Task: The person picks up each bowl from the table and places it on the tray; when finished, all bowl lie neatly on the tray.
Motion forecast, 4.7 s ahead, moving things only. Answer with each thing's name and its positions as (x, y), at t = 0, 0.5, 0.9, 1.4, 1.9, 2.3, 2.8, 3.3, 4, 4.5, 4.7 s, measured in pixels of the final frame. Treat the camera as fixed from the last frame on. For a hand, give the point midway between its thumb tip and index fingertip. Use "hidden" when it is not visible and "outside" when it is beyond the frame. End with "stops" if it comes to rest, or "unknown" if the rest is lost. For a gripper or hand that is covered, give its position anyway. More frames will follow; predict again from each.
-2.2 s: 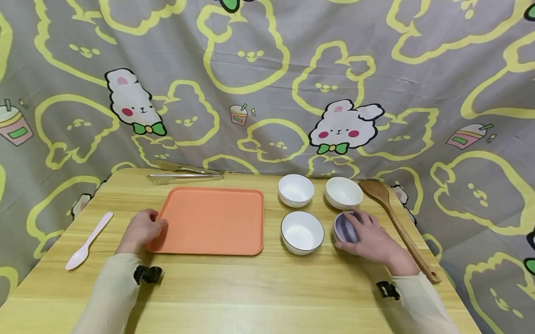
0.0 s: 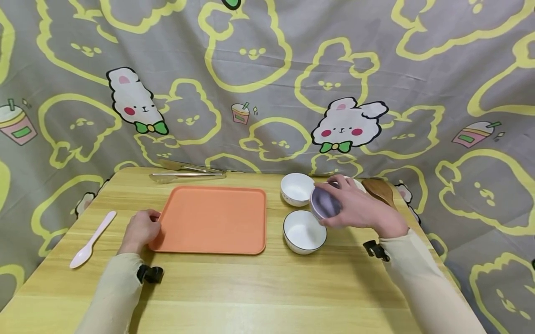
purple bowl: (329, 202) (311, 198) (301, 195) (287, 194) (272, 194) (258, 194) (240, 195) (219, 198) (197, 197) (184, 195) (184, 194)
right hand: (318, 205) (301, 198) (290, 197) (277, 194) (261, 195) (246, 195) (228, 196) (206, 199) (182, 198) (168, 196) (167, 195)

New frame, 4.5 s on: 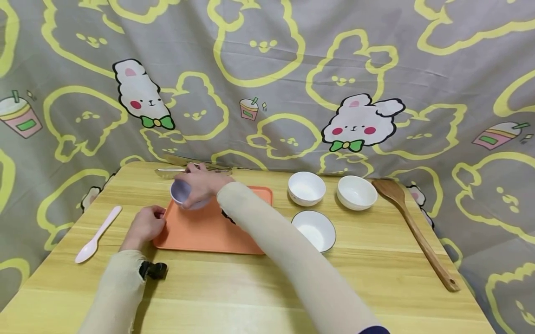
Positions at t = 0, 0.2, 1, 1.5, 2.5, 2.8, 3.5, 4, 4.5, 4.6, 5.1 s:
right hand: (174, 193) (173, 192) (172, 194) (185, 192) (243, 201) (254, 205) (283, 216) (295, 225) (299, 232) stops

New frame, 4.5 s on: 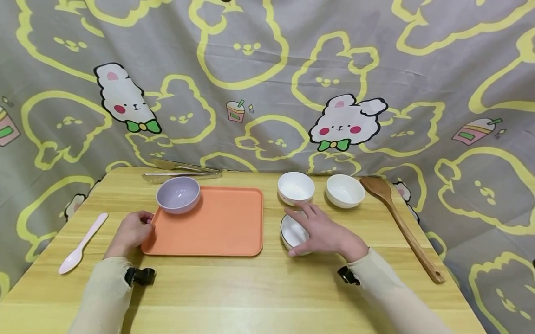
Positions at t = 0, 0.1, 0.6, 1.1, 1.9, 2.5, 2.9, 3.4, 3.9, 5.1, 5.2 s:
white bowl with dark rim: (302, 233) (302, 233) (301, 232) (301, 232) (295, 227) (277, 218) (269, 213) (258, 205) (249, 197) stops
right hand: (288, 232) (288, 232) (290, 233) (289, 234) (282, 230) (264, 225) (255, 218) (243, 208) (234, 200) (232, 196) (232, 196)

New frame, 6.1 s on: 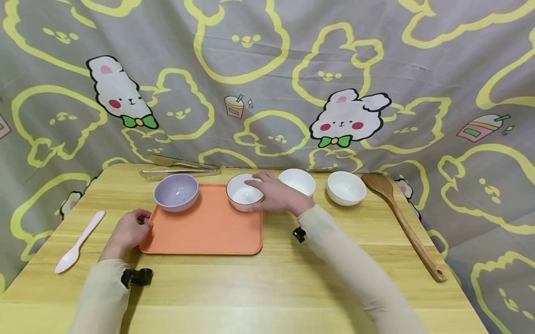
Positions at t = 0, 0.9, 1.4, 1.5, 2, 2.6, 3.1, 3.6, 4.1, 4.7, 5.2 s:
right hand: (245, 197) (273, 213) (289, 225) (290, 226) (309, 229) (330, 219) (338, 199) (336, 189) (333, 180) (331, 181) (333, 186)

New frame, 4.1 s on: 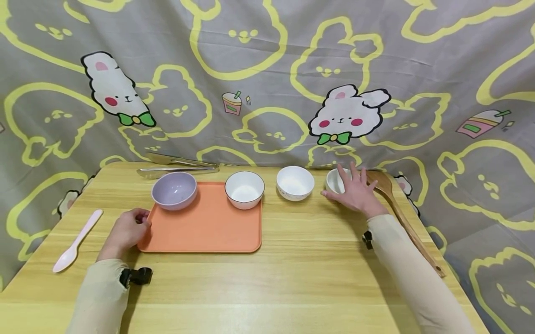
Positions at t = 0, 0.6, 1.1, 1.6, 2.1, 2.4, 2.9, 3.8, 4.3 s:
cream bowl: (344, 186) (345, 185) (346, 189) (348, 196) (344, 207) (341, 215) (328, 225) (291, 229) (265, 231)
right hand: (332, 177) (330, 179) (332, 183) (334, 192) (330, 207) (326, 215) (313, 229) (276, 238) (251, 241)

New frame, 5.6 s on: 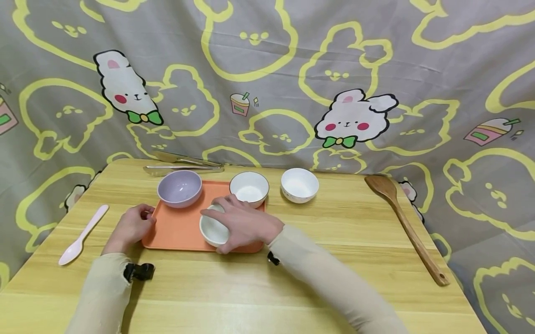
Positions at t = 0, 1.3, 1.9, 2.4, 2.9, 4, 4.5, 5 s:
cream bowl: (222, 226) (178, 228) stops
right hand: (208, 233) (163, 237) (157, 238) (158, 238) (178, 229) (224, 235) (240, 241) (259, 242)

